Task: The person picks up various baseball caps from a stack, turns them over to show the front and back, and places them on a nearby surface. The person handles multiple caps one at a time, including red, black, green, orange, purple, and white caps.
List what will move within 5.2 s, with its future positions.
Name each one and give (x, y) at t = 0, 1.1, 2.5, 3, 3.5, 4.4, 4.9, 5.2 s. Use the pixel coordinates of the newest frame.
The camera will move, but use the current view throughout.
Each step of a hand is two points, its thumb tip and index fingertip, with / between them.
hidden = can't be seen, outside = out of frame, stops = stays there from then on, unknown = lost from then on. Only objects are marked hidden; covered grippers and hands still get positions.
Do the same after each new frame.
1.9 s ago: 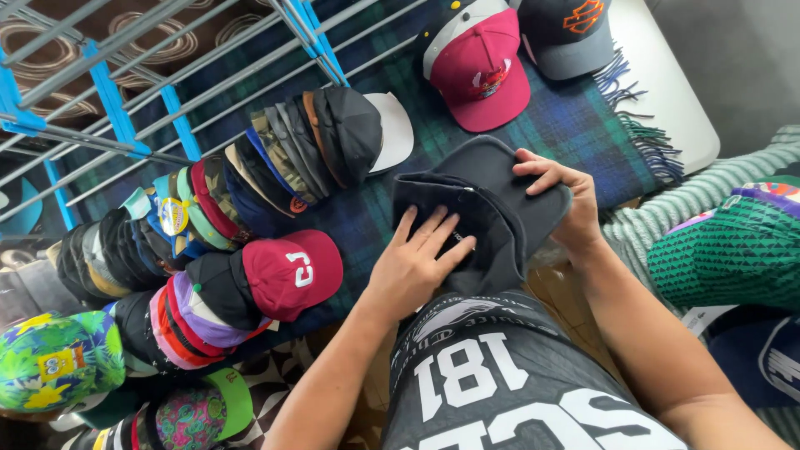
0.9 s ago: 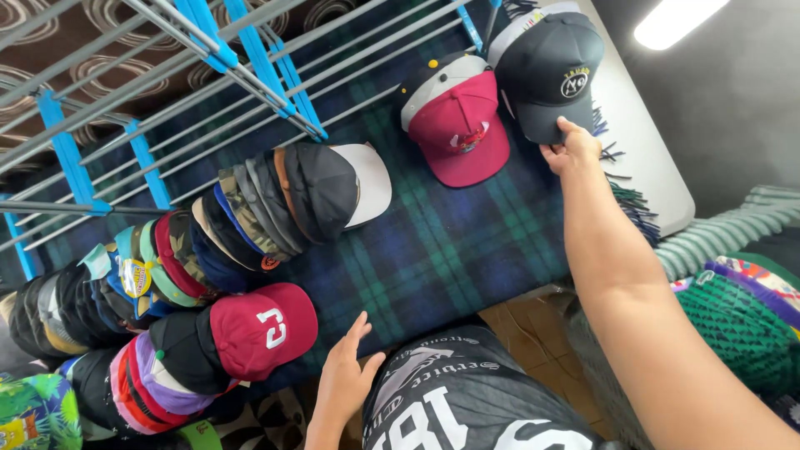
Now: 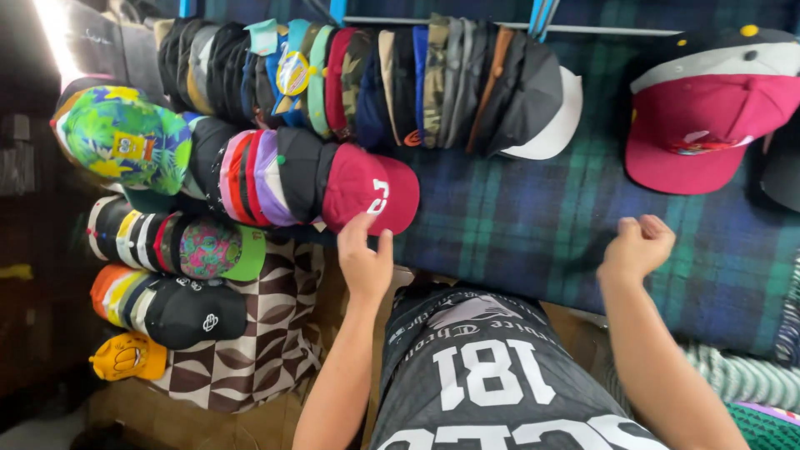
red cap with white CJ letters: (369, 190) (375, 199) (412, 223) (440, 212) (480, 251) (493, 261) (580, 276) (611, 262)
left hand: (383, 231)/(374, 215) (335, 188)/(343, 177) (341, 181)/(362, 176) (386, 229)/(407, 203) (419, 237)/(417, 221) (422, 226)/(481, 210) (559, 315)/(590, 306) (568, 314)/(600, 308)
right hand: (629, 222)/(648, 219) (417, 221)/(466, 183) (454, 284)/(444, 273) (491, 259)/(481, 263) (538, 241)/(542, 234) (494, 307)/(478, 303) (655, 282)/(595, 270) (670, 268)/(617, 254)

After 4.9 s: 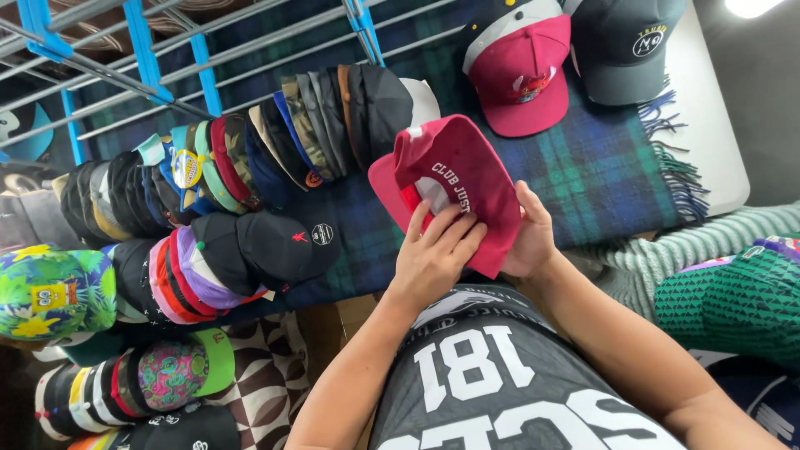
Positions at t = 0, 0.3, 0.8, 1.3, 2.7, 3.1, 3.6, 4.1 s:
red cap with white CJ letters: (448, 194) (459, 175) (471, 151) (526, 89) hidden hidden (517, 93) (517, 93)
black cap with red figure and brim sticker: (288, 247) (288, 247) (288, 247) (288, 247) (348, 241) (304, 269) (337, 256) (437, 230)
left hand: (465, 242)/(486, 224) (472, 238)/(494, 222) (460, 168)/(433, 141) (401, 229)/(387, 217) (248, 292)/(242, 273) (194, 321)/(200, 316) (247, 285)/(253, 284) (369, 211)/(382, 208)
right hand: (523, 182)/(473, 193) (527, 165)/(483, 173) (496, 188)/(490, 176) (529, 121)/(562, 128) (308, 261)/(315, 253) (244, 298)/(250, 285) (326, 274)/(326, 259) (467, 250)/(476, 240)

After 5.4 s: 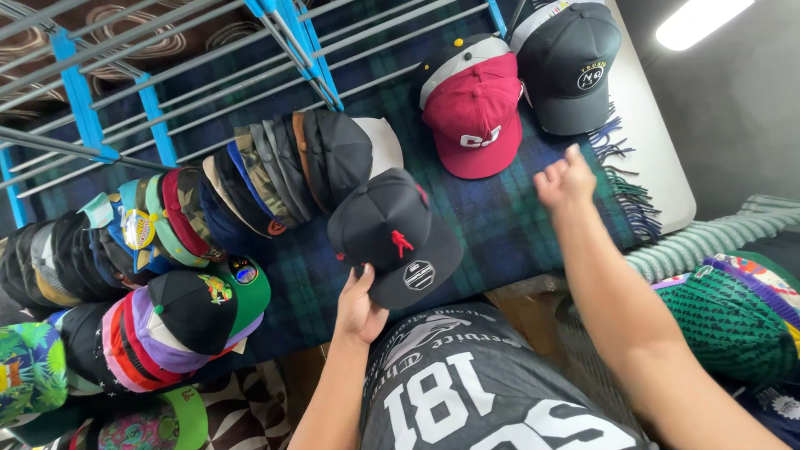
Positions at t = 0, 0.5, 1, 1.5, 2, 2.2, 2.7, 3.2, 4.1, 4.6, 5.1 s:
dark gray cap with round white and yellow logo: (572, 69) (652, 72) (623, 92) (554, 101) hidden hidden hidden hidden hidden hidden hidden
black cap with red figure and brim sticker: (394, 238) (382, 246) (393, 237) (358, 250) (311, 291) (269, 319) (234, 396) (221, 417) (249, 392) (266, 389) (213, 404)
pink patterned cap with lime green brim: (156, 425) (156, 425) (156, 425) (156, 425) (156, 425) (156, 425) (156, 425) (156, 425) (156, 425) (160, 415) outside
left hand: (372, 263)/(371, 251) (360, 271)/(361, 255) (369, 260)/(371, 248) (336, 289)/(335, 276) (296, 340)/(292, 323) (265, 374)/(268, 353) (241, 440)/(241, 429) outside/(228, 448) (193, 449)/(191, 436) (148, 448)/outside outside
right hand: (575, 143)/(563, 155) (645, 134)/(635, 138) (632, 151)/(627, 147) (566, 152)/(568, 156) (362, 300)/(359, 300) (305, 338)/(304, 320) (255, 416)/(254, 403) (241, 434)/(239, 423) (268, 406)/(270, 393) (280, 397)/(283, 385) (219, 405)/(219, 384)

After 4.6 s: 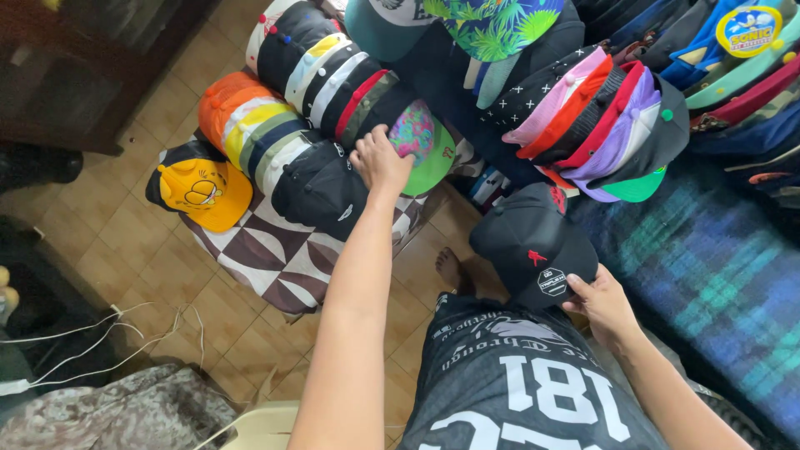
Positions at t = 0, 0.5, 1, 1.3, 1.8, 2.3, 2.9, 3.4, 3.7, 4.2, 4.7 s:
black cap with red figure and brim sticker: (534, 244) (450, 187) (396, 134) (403, 139) stops
pink patterned cap with lime green brim: (421, 144) (369, 271) (383, 270) (363, 260) (203, 239) (188, 185) (197, 180) (199, 188) (202, 190) (197, 183) (202, 191)
left hand: (408, 159)/(385, 129) (371, 279)/(360, 271) (370, 287)/(369, 280) (339, 277)/(342, 270) (176, 236)/(191, 229) (159, 194)/(128, 184) (202, 203)/(170, 175) (236, 217)/(221, 226) (235, 219)/(218, 227) (242, 208)/(214, 219) (347, 249)/(343, 247)
right hand: (568, 274)/(572, 268) (482, 202)/(486, 186) (406, 137)/(430, 126) (466, 209)/(472, 201) (539, 252)/(541, 246) (527, 251)/(528, 244) (524, 253)/(524, 244) (524, 252)/(525, 244) (527, 252)/(529, 244) (527, 251)/(528, 245) (544, 258)/(549, 248)

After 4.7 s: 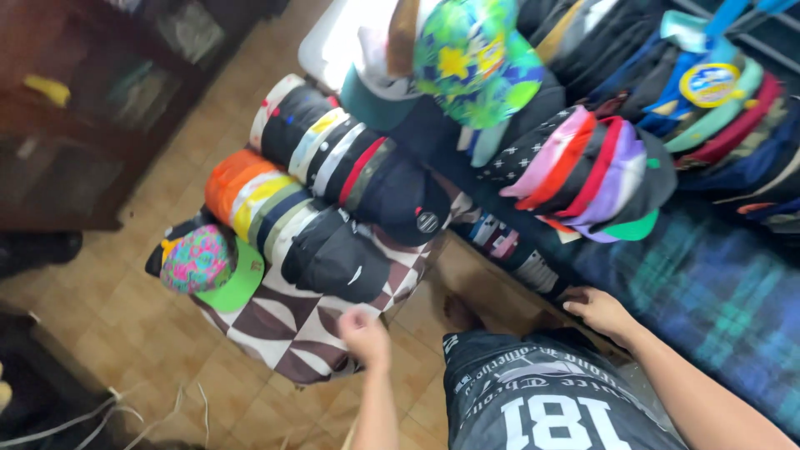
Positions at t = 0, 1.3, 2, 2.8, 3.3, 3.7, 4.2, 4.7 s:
green tropical SpongeBob cap: (478, 60) (766, 174) outside outside outside outside outside outside
left hand: (363, 315)/(360, 313) outside outside outside outside outside/(788, 320) (788, 326)/(771, 317) (741, 326)/(726, 314)
right hand: (560, 303)/(563, 292) outside outside outside outside outside outside outside

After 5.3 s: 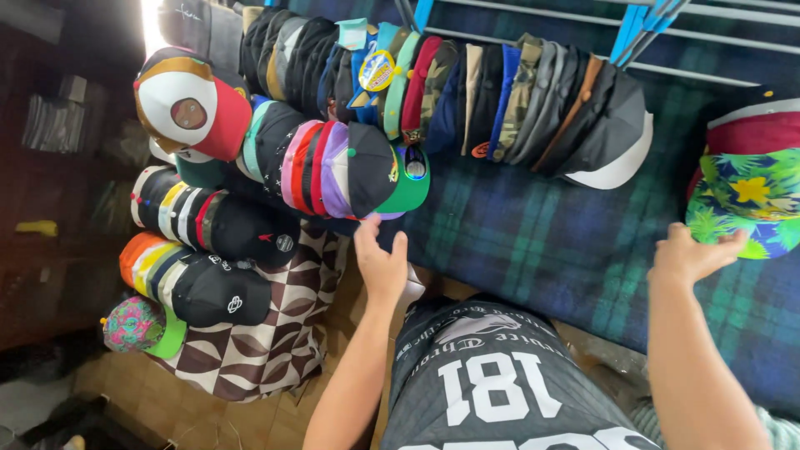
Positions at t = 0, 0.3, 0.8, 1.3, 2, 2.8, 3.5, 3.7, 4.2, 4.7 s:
black Ninja Turtle cap with green brim: (388, 172) (388, 172) (427, 224) (483, 205) (529, 211) (555, 213) (545, 226) (548, 227) (551, 205) (559, 207)
left hand: (398, 236)/(377, 217) (384, 195)/(363, 194) (350, 182)/(391, 182) (477, 231)/(481, 205) (440, 181)/(444, 163) (485, 198)/(536, 194) (490, 204)/(516, 196) (495, 209)/(518, 196) (499, 193)/(521, 186) (502, 191)/(525, 187)
right hand: (681, 228)/(742, 231) (554, 238)/(569, 222) (445, 247)/(444, 225) (488, 250)/(487, 244) (566, 267)/(566, 258) (665, 184)/(636, 182) (641, 177)/(618, 196) (657, 184)/(633, 200) (587, 263)/(592, 243) (597, 267)/(600, 249)

